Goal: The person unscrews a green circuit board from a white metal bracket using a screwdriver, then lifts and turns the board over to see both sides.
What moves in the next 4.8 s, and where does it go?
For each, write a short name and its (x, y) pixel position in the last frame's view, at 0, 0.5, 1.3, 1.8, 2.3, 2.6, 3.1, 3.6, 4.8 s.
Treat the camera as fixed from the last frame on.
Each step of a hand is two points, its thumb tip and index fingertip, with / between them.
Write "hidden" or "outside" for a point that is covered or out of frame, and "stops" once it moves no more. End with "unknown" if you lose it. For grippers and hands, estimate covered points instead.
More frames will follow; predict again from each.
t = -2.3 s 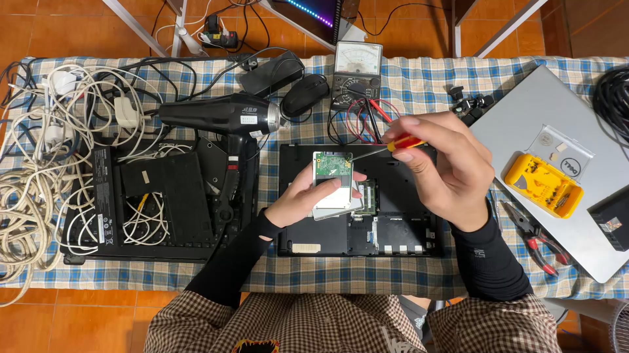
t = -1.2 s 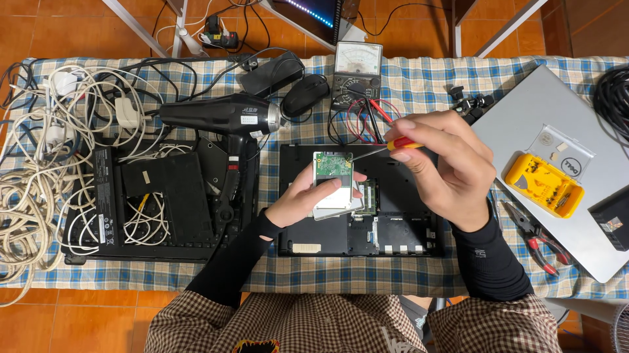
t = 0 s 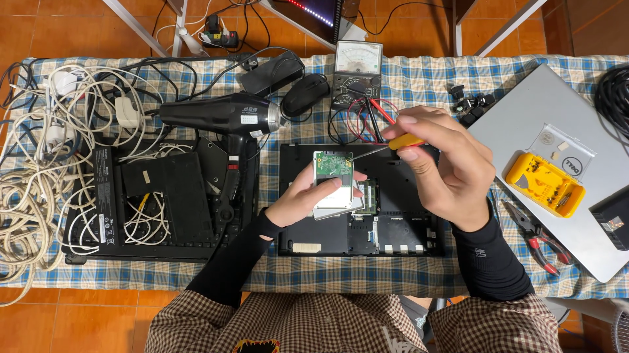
right hand: (398, 149)/(405, 121) (395, 147)/(404, 112) (398, 153)/(408, 115) (402, 146)/(410, 108) (399, 145)/(409, 108) (390, 150)/(404, 117) (395, 156)/(409, 115) stops

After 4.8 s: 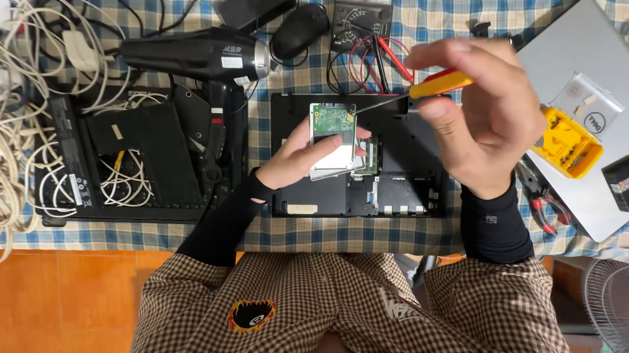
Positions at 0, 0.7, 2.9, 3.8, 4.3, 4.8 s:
green circuit board on white metal bracket: (333, 138) (333, 141) (312, 148) stops
yellow and red screwdriver: (415, 92) (423, 87) hidden outside outside outside
left hand: (338, 138)/(353, 121) (338, 142)/(353, 123) (316, 154)/(327, 144) stops
right hand: (420, 104)/(451, 55) (439, 89)/(471, 45) unknown

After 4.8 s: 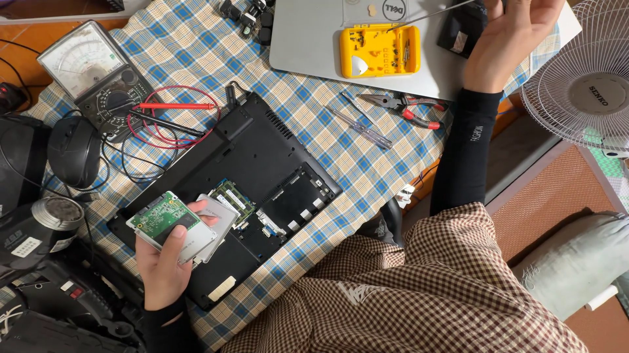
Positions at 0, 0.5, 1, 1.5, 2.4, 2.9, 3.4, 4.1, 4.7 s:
green circuit board on white metal bracket: (175, 227) (176, 225) (173, 222) (173, 222) (178, 221) (174, 226) (170, 211) (171, 210) (176, 202)
yellow and red screwdriver: (462, 5) (471, 4) (512, 17) (499, 20) hidden hidden (298, 62) (86, 196) (103, 181)
left hand: (181, 230)/(187, 210) (182, 229)/(188, 208) (181, 226)/(187, 206) (181, 225)/(188, 206) (185, 224)/(193, 205) (183, 229)/(189, 206) (160, 214)/(142, 162) (150, 214)/(160, 173) (154, 202)/(175, 174)
right hand: outside outside (561, 11)/outside (536, 12)/outside unknown

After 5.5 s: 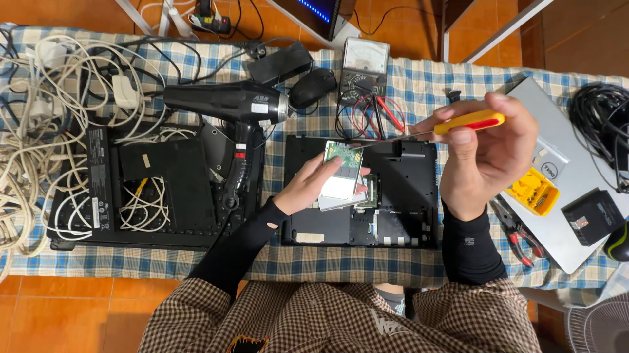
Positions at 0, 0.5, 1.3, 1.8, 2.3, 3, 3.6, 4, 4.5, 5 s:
yellow and red screwdriver: (432, 130) (421, 129) (402, 126) (410, 124) (409, 123) (395, 123) (390, 128) (386, 144) (389, 140) (393, 142)
left hand: (336, 161)/(352, 160) (337, 160)/(354, 156) (340, 160)/(356, 160) (339, 160)/(354, 160) (340, 159)/(356, 160) (338, 157)/(356, 152) (341, 157)/(355, 152) (340, 160)/(354, 152) (339, 160)/(353, 155) (344, 162)/(360, 150)
right hand: (460, 127)/(488, 103) (443, 124)/(476, 103) (417, 124)/(441, 94) (424, 124)/(448, 92) (424, 122)/(449, 92) (411, 119)/(437, 93) (397, 128)/(421, 100) (374, 151)/(396, 131) (387, 139)/(398, 128) (392, 138)/(402, 129)

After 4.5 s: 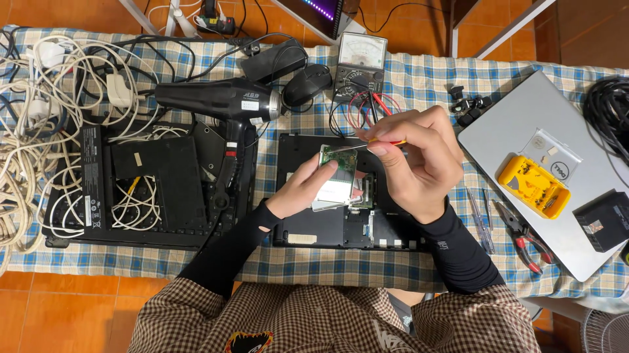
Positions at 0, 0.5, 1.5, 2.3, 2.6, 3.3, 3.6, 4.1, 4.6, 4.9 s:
right hand: (371, 142)/(382, 131) (375, 141)/(385, 132) (382, 151)/(382, 124) (370, 143)/(375, 118) (360, 150)/(370, 125) (357, 153)/(369, 128) (364, 145)/(371, 116) (364, 145)/(369, 115) (365, 148)/(372, 123) (359, 158)/(371, 128)

